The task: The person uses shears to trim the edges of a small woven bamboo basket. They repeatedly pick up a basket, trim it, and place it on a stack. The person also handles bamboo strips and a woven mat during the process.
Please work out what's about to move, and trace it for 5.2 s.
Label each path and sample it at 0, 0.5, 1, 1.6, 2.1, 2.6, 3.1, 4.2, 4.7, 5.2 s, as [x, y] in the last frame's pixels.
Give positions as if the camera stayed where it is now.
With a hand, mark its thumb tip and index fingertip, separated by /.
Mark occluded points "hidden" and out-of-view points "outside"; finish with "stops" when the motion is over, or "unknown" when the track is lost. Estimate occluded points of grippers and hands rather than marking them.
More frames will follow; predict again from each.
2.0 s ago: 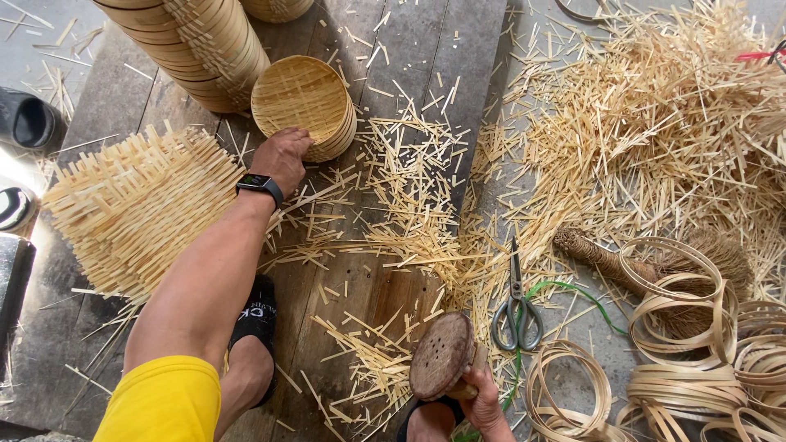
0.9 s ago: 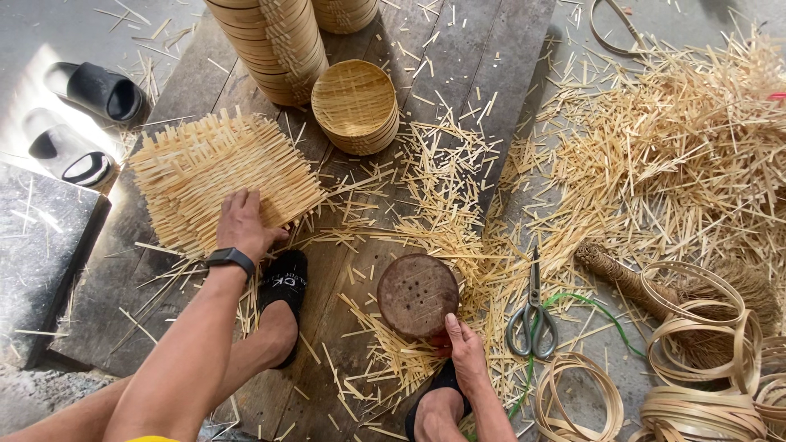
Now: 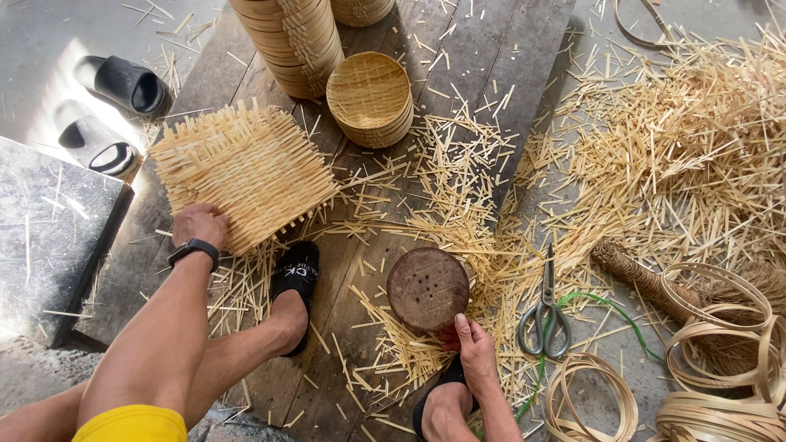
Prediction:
woven bamboo mat / basket body: [246, 172] [271, 153] [439, 284] [445, 284] [455, 290] stops
thin bamboo hoop: hidden hidden hidden [607, 397] [619, 410] [572, 401] [479, 374] [428, 425] [434, 332] [441, 333]
left hand: [227, 216]/[217, 210] [221, 166]/[212, 163] [395, 275]/[385, 261] [398, 271]/[380, 247] [396, 250]/[373, 222] [506, 302]/[516, 312] [463, 263]/[442, 286] [455, 268]/[440, 324] [410, 236]/[420, 255] [432, 256]/[424, 269]
right hand: [460, 317]/[445, 324] [464, 316]/[451, 323] [471, 308]/[475, 299] [476, 311]/[483, 305] [603, 410]/[603, 416] [641, 430]/[622, 416] [553, 303]/[568, 347] [465, 330]/[455, 326] [540, 307]/[504, 305] [532, 296]/[522, 332]

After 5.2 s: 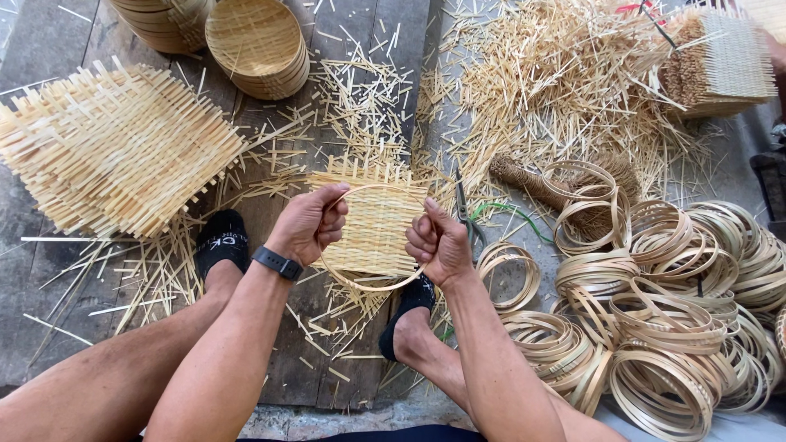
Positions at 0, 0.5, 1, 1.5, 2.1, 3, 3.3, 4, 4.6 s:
round wooden mold with block handle: hidden hidden hidden hidden hidden hidden hidden [371, 188] [348, 225]
metal shears: [464, 219] [464, 219] [464, 219] [464, 219] [464, 219] [464, 219] [464, 219] [464, 219] [440, 226]
woven bamboo mat / basket body: [371, 223] [371, 223] [371, 223] [371, 223] [371, 223] [369, 206] [361, 214] [395, 181] [359, 204]
thin bamboo hoop: [373, 238] [362, 216] [360, 222] [362, 226] [360, 225] [366, 208] [362, 206] hidden hidden
left hand: [340, 188]/[335, 202] [323, 196]/[321, 197] [321, 216]/[315, 211] [322, 219]/[316, 213] [320, 218]/[316, 213] [360, 189]/[361, 186] [358, 188]/[358, 188] [369, 206]/[366, 192] [377, 240]/[330, 200]
right hand: [433, 201]/[432, 232] [404, 222]/[408, 218] [397, 227]/[400, 221] [398, 228]/[401, 223] [397, 228]/[402, 223] [345, 261]/[348, 215] [369, 188]/[373, 199] [490, 215]/[500, 220] [443, 248]/[459, 238]

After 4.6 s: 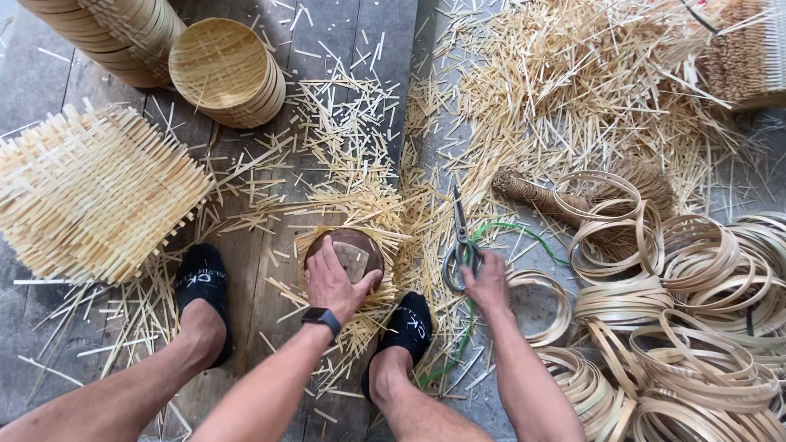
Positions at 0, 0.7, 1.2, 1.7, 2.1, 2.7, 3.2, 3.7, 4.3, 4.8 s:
round wooden mold with block handle: [345, 258] [365, 256] [366, 254] [372, 258] [363, 261] [367, 265] [363, 267] [363, 266] [362, 272] [369, 268]
metal shears: [462, 243] [435, 273] [437, 266] [428, 251] [431, 255] [420, 249] [420, 255] [426, 259] [430, 260] [431, 254]
woven bamboo mat / basket body: [348, 246] [365, 250] [367, 249] [372, 253] [363, 257] [367, 260] [364, 263] [363, 261] [362, 268] [369, 266]
left hand: [378, 273]/[324, 232] [392, 281]/[349, 235] [383, 287]/[371, 237] [375, 296]/[385, 248] [390, 281]/[347, 229] [372, 300]/[382, 240] [354, 305]/[390, 263] [379, 298]/[380, 250] [393, 287]/[359, 236] [384, 302]/[390, 248]
right hand: [463, 270]/[483, 257] [431, 294]/[454, 277] [447, 270]/[461, 270] [435, 266]/[454, 252] [446, 264]/[460, 259] [436, 263]/[450, 255] [438, 259]/[446, 255] [450, 262]/[455, 263] [447, 267]/[458, 265] [446, 271]/[460, 257]

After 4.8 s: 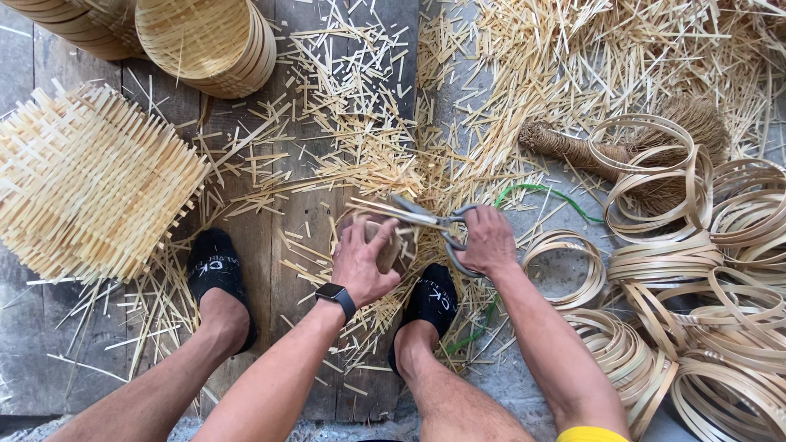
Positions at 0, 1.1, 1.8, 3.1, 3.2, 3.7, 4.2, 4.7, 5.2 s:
round wooden mold with block handle: [373, 242] [375, 244] [379, 250] [374, 234] [373, 232] [383, 243] [391, 260] [419, 271] [419, 264]
metal shears: [440, 222] [497, 203] [486, 201] stops
woven bamboo mat / basket body: [373, 239] [375, 241] [379, 249] [373, 234] [373, 232] [377, 234] [346, 243] [346, 243] [306, 127]
left hand: [391, 276]/[394, 219] [399, 267]/[381, 220] [377, 208]/[370, 205] [354, 262]/[355, 260] [353, 261]/[355, 260] [374, 260]/[360, 235] [311, 205]/[324, 218] [285, 265]/[306, 238] [278, 176]/[292, 173]
right hand: [457, 239]/[471, 223] [484, 225]/[518, 219] [406, 229]/[409, 227] [405, 254]/[402, 256] [403, 250]/[401, 252] [394, 253]/[403, 237] [411, 271]/[404, 241] [446, 279]/[425, 261] [456, 273]/[427, 256]

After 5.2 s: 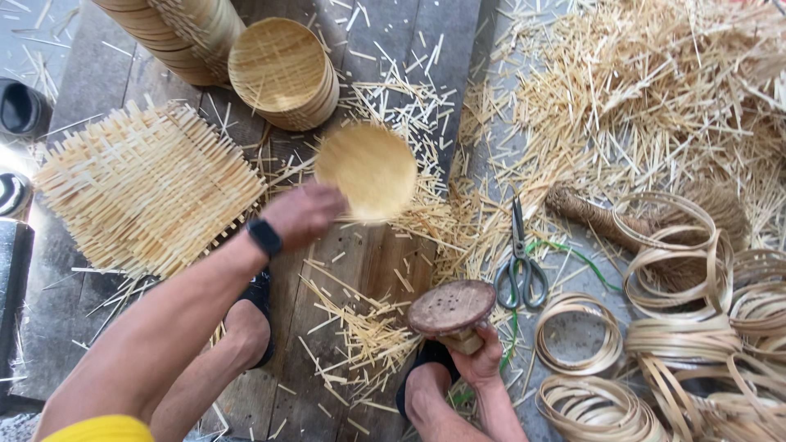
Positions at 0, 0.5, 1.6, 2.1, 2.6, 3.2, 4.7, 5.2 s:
round wooden mold with block handle: [451, 309] [445, 304] [371, 281] [373, 275] [374, 272] [368, 296] hidden hidden
woven bamboo mat / basket body: [366, 172] [266, 50] stops
square woven bamboo mat: [150, 188] [150, 188] [149, 175] [144, 167] [143, 166] [360, 222] [396, 260] [396, 274]
thin bamboo hoop: [577, 334] [577, 334] [577, 334] [577, 334] [577, 334] [577, 334] [599, 322] [593, 337]
left hand: [331, 210]/[344, 209] [274, 94]/[284, 112] [219, 221]/[174, 170] [208, 230]/[173, 187] [191, 223]/[175, 192] [323, 269]/[349, 255] [346, 248]/[306, 218] [327, 222]/[297, 197]
right hand: [485, 324]/[457, 303] [487, 313]/[455, 301] [409, 285]/[400, 286] [417, 286]/[408, 295] [421, 287]/[411, 295] [459, 278]/[427, 273] [584, 309]/[614, 308] [631, 319]/[630, 314]

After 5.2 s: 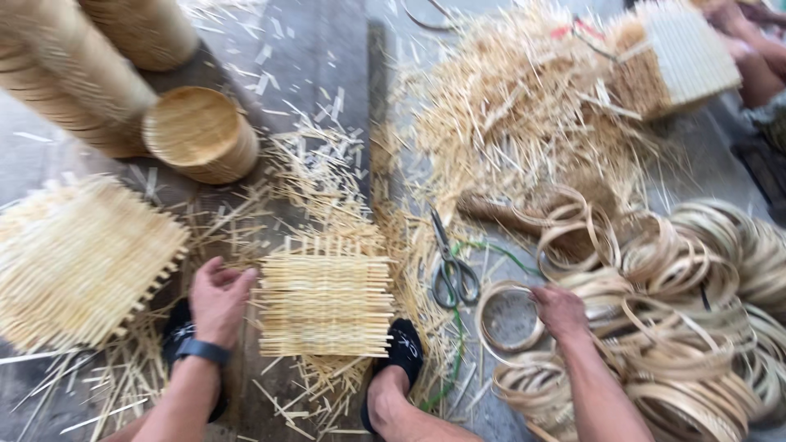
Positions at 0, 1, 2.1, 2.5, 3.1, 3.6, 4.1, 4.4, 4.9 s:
thin bamboo hoop: [512, 318] [570, 292] outside outside [301, 360] [310, 312] [327, 302] [330, 295] [334, 295]
left hand: [254, 271]/[221, 258] [345, 288]/[341, 269] [308, 268]/[326, 337] [318, 272]/[344, 323] [290, 253]/[285, 276] [277, 255]/[281, 262] [299, 288]/[297, 280] [303, 285]/[300, 280] [307, 287]/[303, 280]
right hand: [536, 295]/[535, 292] [580, 237]/[583, 230] [341, 333]/[349, 332] [333, 323]/[334, 314] [389, 256]/[378, 284] [377, 282]/[379, 272] [379, 289]/[381, 281] [382, 285]/[384, 277] [383, 281]/[386, 278]

